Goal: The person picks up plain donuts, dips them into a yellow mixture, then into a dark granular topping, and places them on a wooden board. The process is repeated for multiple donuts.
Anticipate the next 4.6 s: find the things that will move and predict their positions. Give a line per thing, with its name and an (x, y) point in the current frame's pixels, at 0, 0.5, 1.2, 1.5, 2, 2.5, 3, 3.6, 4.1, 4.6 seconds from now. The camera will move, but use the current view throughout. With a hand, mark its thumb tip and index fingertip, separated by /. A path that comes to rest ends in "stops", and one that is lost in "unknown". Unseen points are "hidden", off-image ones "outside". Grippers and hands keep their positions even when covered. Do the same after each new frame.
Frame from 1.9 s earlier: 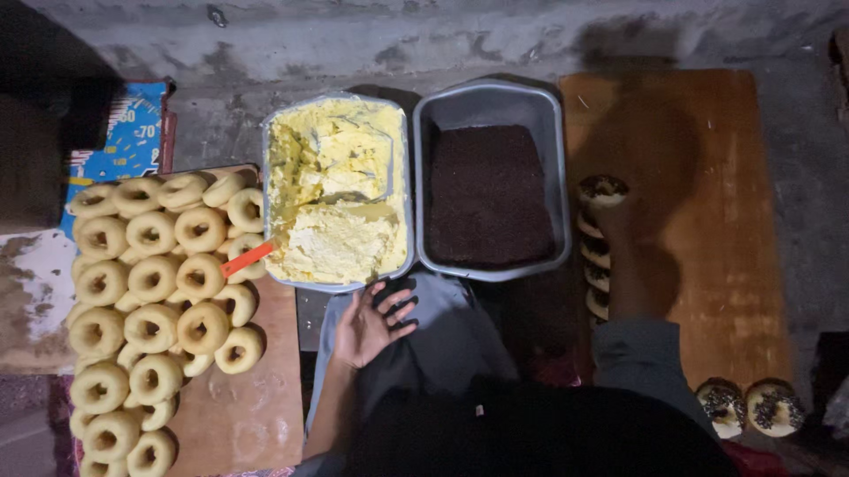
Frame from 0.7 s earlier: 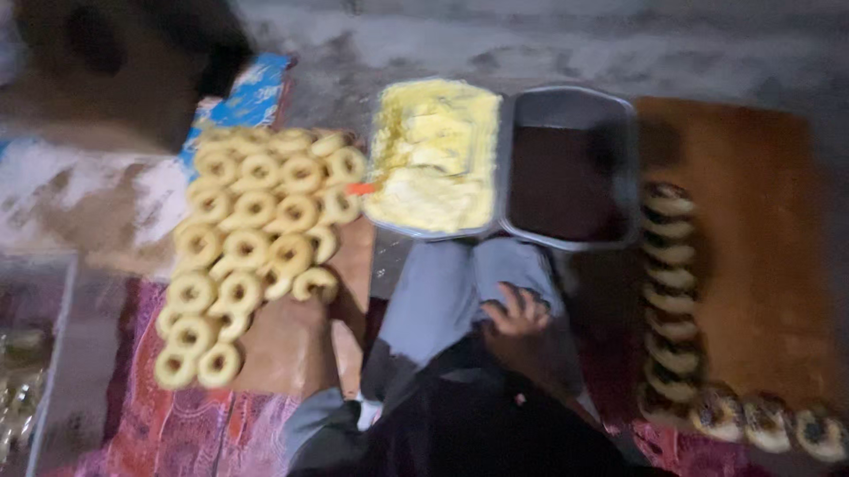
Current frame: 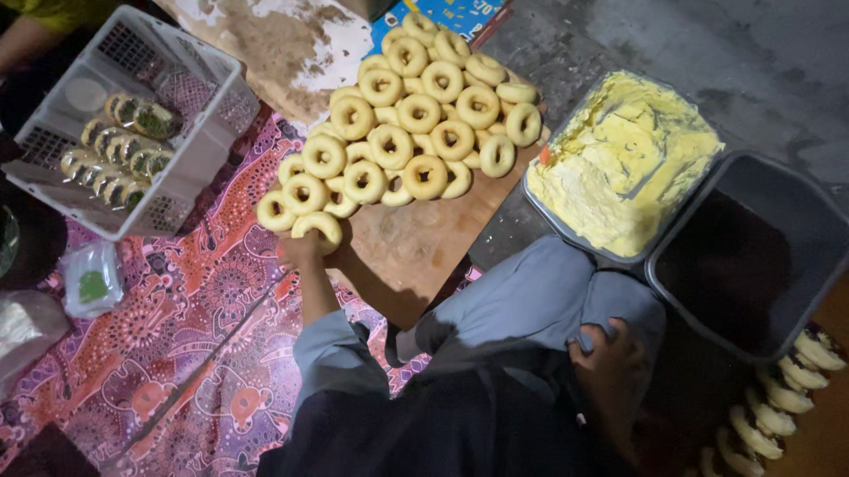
ring donut: (316, 232) (496, 291) (601, 198) (603, 203) (614, 205) (609, 215) (571, 242) (731, 259) (734, 308) outside
ring donut: (406, 249) (509, 268) (516, 248) (524, 236) (534, 235) (540, 238) (543, 261) (570, 271) (563, 284) (549, 286)
left hand: (316, 225)/(284, 233) (490, 287)/(491, 262) (492, 228)/(518, 236) (498, 217)/(526, 224) (503, 217)/(530, 225) (508, 227)/(538, 224) (531, 243)/(561, 241) (542, 250)/(571, 254) (538, 259)/(563, 270) (531, 267)/(550, 269)
right hand: (571, 341)/(588, 326) (534, 306)/(549, 274) (589, 214)/(590, 198) (592, 213)/(590, 199) (593, 209)/(595, 194) (591, 215)/(592, 198) (567, 275)/(562, 256) (734, 263)/(734, 250) (763, 319)/(747, 300) outside

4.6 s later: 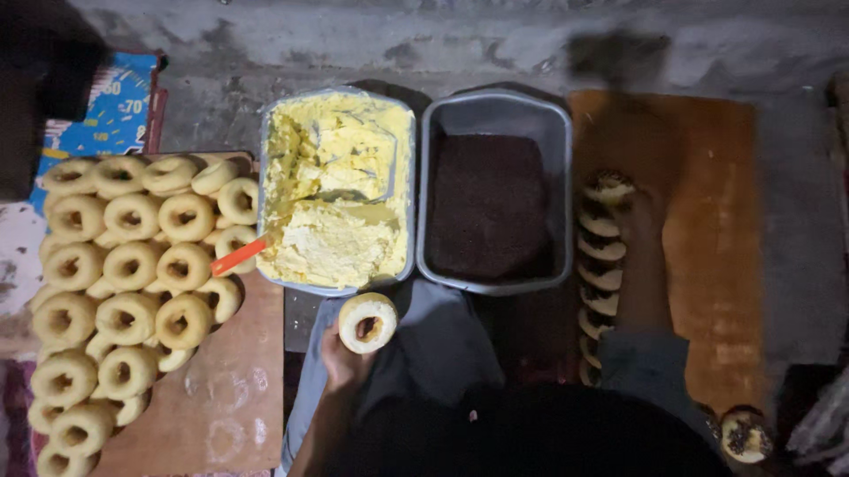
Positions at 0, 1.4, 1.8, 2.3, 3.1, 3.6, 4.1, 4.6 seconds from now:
ring donut: (367, 323) (485, 224) (610, 213) (603, 152) stops
ring donut: (126, 372) (126, 372) (126, 372) (126, 372) (126, 372) (124, 354) (101, 397) (351, 306)
ring donut: (81, 429) (81, 429) (81, 429) (81, 429) (81, 429) (81, 429) (88, 412) (308, 328)
left hand: (340, 320)/(360, 306) (363, 305)/(382, 297) (255, 333)/(282, 322) (200, 370)/(225, 359) (216, 344)/(227, 342) (141, 353)/(93, 374) (100, 394)/(59, 418) (314, 326)/(299, 323)
right hand: (629, 194)/(636, 182) (494, 217)/(491, 208) (647, 213)/(636, 206) (626, 153)/(626, 151) (419, 328)/(414, 322) (420, 319)/(418, 313) (427, 304)/(425, 298) (356, 320)/(356, 290)

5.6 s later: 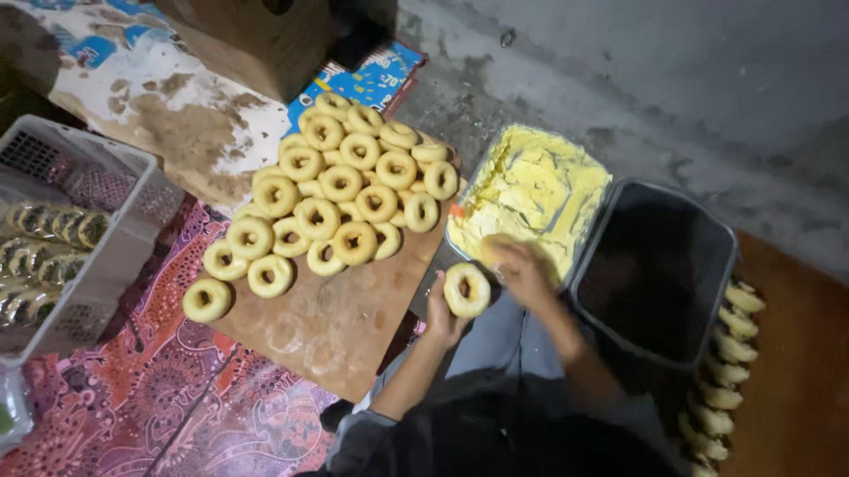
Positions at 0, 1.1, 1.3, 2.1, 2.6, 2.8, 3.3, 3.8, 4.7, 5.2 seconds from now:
ring donut: (500, 252) (513, 313) (571, 302) (706, 327) (758, 273) (752, 276) (759, 275) stops
ring donut: (466, 290) (497, 304) (502, 307) (483, 321) (484, 320) (486, 318) (568, 348) (620, 298) (778, 264) (758, 258)
left hand: (438, 271)/(466, 271) (477, 295)/(506, 296) (476, 290)/(501, 292) (458, 303)/(484, 305) (456, 301)/(486, 302) (458, 299)/(490, 302) (555, 313)/(566, 323) (500, 298)/(511, 302) (494, 293)/(510, 295) (497, 291)/(511, 292)
right hand: (498, 264)/(493, 239) (507, 343)/(512, 307) (582, 322)/(577, 295) (746, 341)/(740, 335) (793, 270)/(792, 270) (787, 267)/(796, 271) (593, 342)/(571, 336) (613, 312)/(610, 297) (806, 274)/(813, 275) (802, 270)/(827, 269)

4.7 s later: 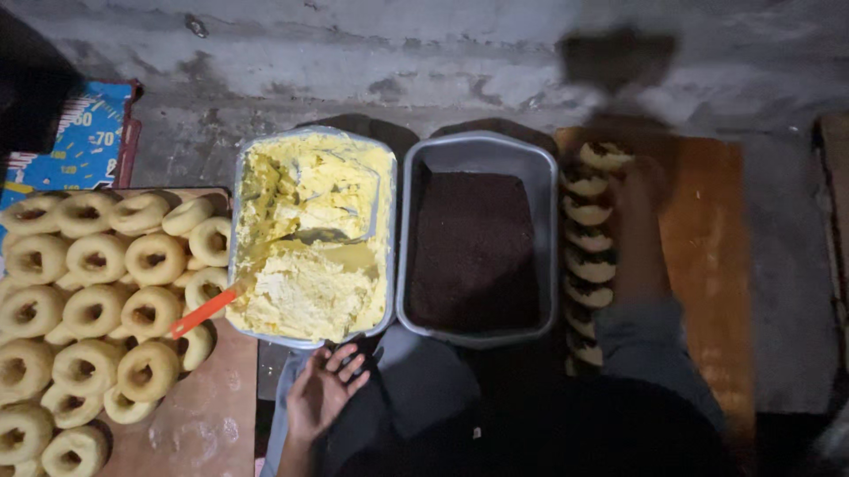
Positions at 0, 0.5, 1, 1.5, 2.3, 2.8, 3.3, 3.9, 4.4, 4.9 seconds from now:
ring donut: (605, 155) (587, 154) (592, 158) (576, 160) stops
ring donut: (74, 454) (74, 454) (74, 454) (74, 454) (78, 441) outside (219, 427) (279, 418) (301, 284) (307, 294)
ring donut: outside outside outside outside outside outside (197, 400) (275, 397) (285, 352) (294, 341)
left hand: (309, 361)/(327, 354) (310, 358)/(325, 352) (313, 357)/(327, 354) (315, 357)/(326, 352) (68, 459)/(85, 455) outside (213, 421)/(183, 409) (257, 385)/(267, 381) (249, 350)/(276, 334) (263, 338)/(282, 327)
right hand: (631, 157)/(639, 151) (628, 151)/(649, 140) (600, 175)/(621, 161) (480, 315)/(503, 298) (389, 364)/(382, 357) (385, 360)/(383, 356) (339, 400)/(335, 376) (307, 436)/(300, 417) (320, 291)/(304, 282) (312, 302)/(297, 291)

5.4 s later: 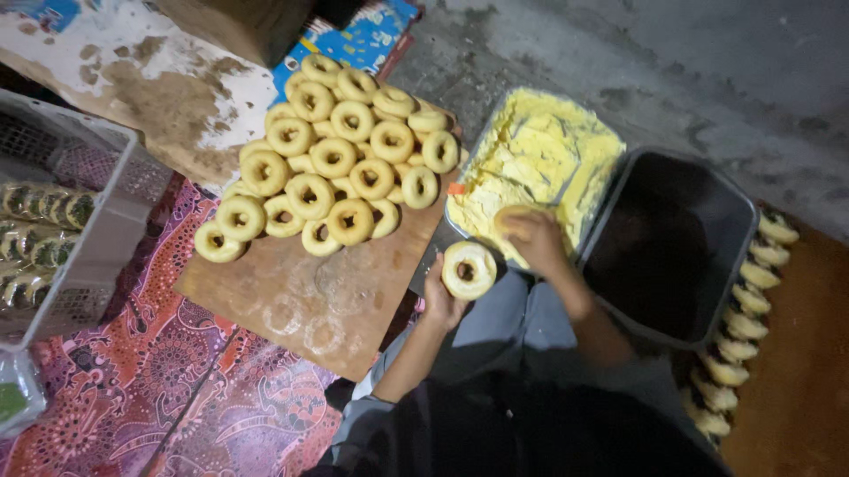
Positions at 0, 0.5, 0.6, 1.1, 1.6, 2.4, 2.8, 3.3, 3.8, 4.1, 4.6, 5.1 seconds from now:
ring donut: (517, 225) (496, 244) (470, 273) (520, 296) (565, 282) (623, 316) (551, 317) (564, 352) (563, 359) (558, 358) (544, 335) (567, 280)
ring donut: (468, 270) (469, 275) (464, 279) (499, 276) (498, 287) (523, 301) (509, 300) (529, 343) (520, 325) (519, 320) (503, 319) (499, 298)
left hand: (437, 253)/(462, 253) (442, 256)/(467, 254) (446, 256)/(471, 253) (490, 289)/(493, 271) (469, 272)/(496, 266) (510, 323)/(519, 296) (508, 322)/(519, 303) (501, 330)/(530, 313) (490, 304)/(517, 290) (491, 300)/(524, 297) (469, 293)/(507, 289) (464, 280)/(492, 278)
right hand: (503, 234)/(502, 214) (496, 264)/(492, 243) (488, 290)/(479, 270) (540, 285)/(531, 271) (544, 288)/(560, 264) (668, 313)/(633, 285) (549, 338)/(558, 301) (548, 374)/(569, 319) (529, 382)/(540, 344) (526, 377)/(539, 345) (524, 356)/(535, 328) (578, 306)/(574, 274)

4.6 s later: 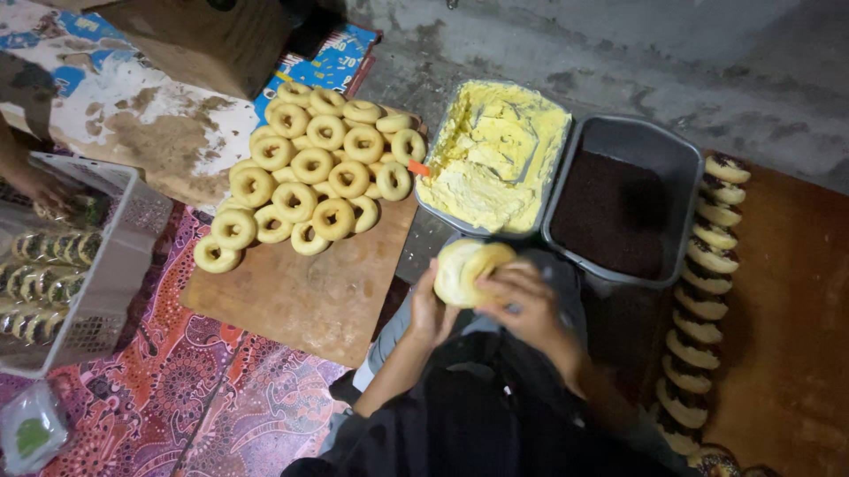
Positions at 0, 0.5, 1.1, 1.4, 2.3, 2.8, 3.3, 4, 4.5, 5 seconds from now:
ring donut: (487, 273) (516, 240) (587, 240) (670, 333) (734, 455) (722, 459) (722, 459) (722, 459) (722, 459) hidden
ring donut: (458, 273) (460, 268) (470, 287) (464, 282) (471, 281) (468, 285) (483, 304) (600, 234) (583, 248) (713, 365)
left hand: (429, 259)/(464, 252) (431, 257)/(458, 252) (445, 274)/(468, 273) (439, 269)/(464, 268) (450, 264)/(475, 264) (444, 269)/(472, 267) (463, 280)/(494, 292) (486, 255)/(504, 264) (483, 255)/(501, 264) (479, 243)/(502, 253)
right hand: (480, 302)/(483, 273) (533, 261)/(527, 234) (598, 234)/(596, 227) (702, 352)/(692, 340) (763, 471)/(764, 471) (636, 359)/(651, 344) (527, 298)/(525, 311) (607, 230)/(608, 225) (604, 241)/(592, 240) (742, 391)/(737, 374)

